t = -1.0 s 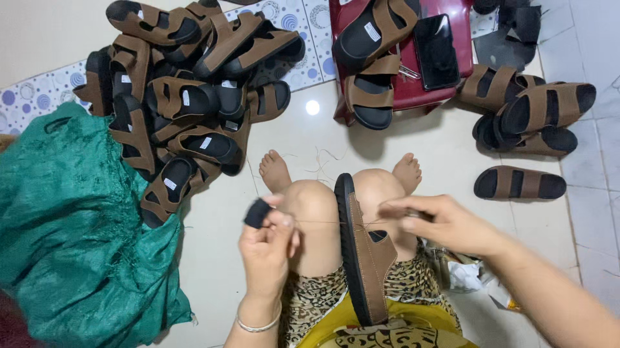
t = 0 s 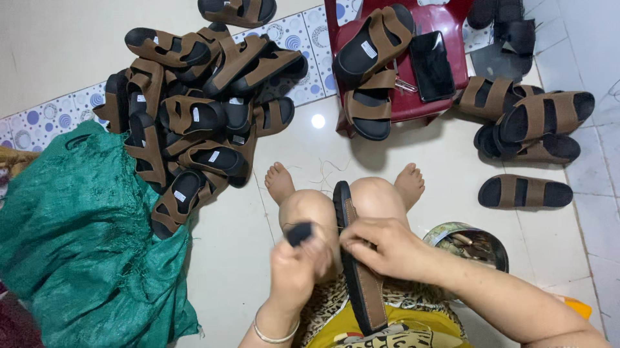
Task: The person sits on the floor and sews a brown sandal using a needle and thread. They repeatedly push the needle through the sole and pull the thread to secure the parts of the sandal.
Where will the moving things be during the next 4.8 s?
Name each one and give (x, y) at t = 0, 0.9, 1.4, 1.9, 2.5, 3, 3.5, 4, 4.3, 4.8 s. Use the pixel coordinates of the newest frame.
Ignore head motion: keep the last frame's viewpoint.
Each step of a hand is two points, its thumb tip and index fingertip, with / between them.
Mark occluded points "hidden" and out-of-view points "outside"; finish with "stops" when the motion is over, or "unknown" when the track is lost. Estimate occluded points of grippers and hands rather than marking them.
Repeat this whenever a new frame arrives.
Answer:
sewing needle (awl): hidden hidden (417, 170) (363, 222) (355, 221) (366, 222) (370, 226) (380, 213) hidden hidden
thin brown thread: (337, 229) (318, 189) (320, 212) (373, 193) (373, 193) (379, 187) (347, 233) (365, 218) (360, 226) (340, 223)
left hand: (326, 245)/(330, 241) (282, 151)/(288, 139) (253, 172)/(258, 180) (350, 247)/(337, 187) (351, 244)/(336, 188) (341, 244)/(340, 240) (336, 227)/(333, 226) (368, 246)/(365, 259) (382, 261)/(363, 266) (323, 232)/(312, 228)
right hand: (352, 240)/(346, 236) (369, 241)/(363, 248) (404, 182)/(402, 174) (381, 233)/(362, 223) (356, 226)/(361, 216) (370, 231)/(359, 203) (395, 225)/(369, 208) (373, 212)/(380, 228) (377, 226)/(371, 235) (385, 238)/(369, 214)

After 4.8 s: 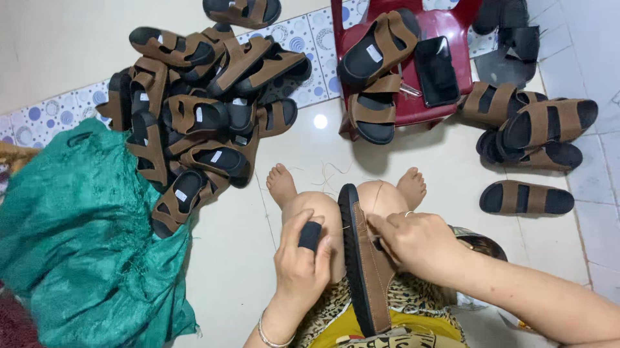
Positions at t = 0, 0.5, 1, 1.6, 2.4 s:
thin brown thread: (344, 228) (355, 228) (329, 235) (355, 232) (325, 212)
left hand: (327, 237)/(316, 233) (335, 252)/(338, 241) (305, 250)/(305, 235) (329, 188)/(340, 180) (236, 187)/(227, 192)
right hand: (388, 244)/(372, 219) (382, 210)/(385, 210) (548, 169)/(532, 170) (382, 250)/(389, 254) (441, 185)/(437, 152)

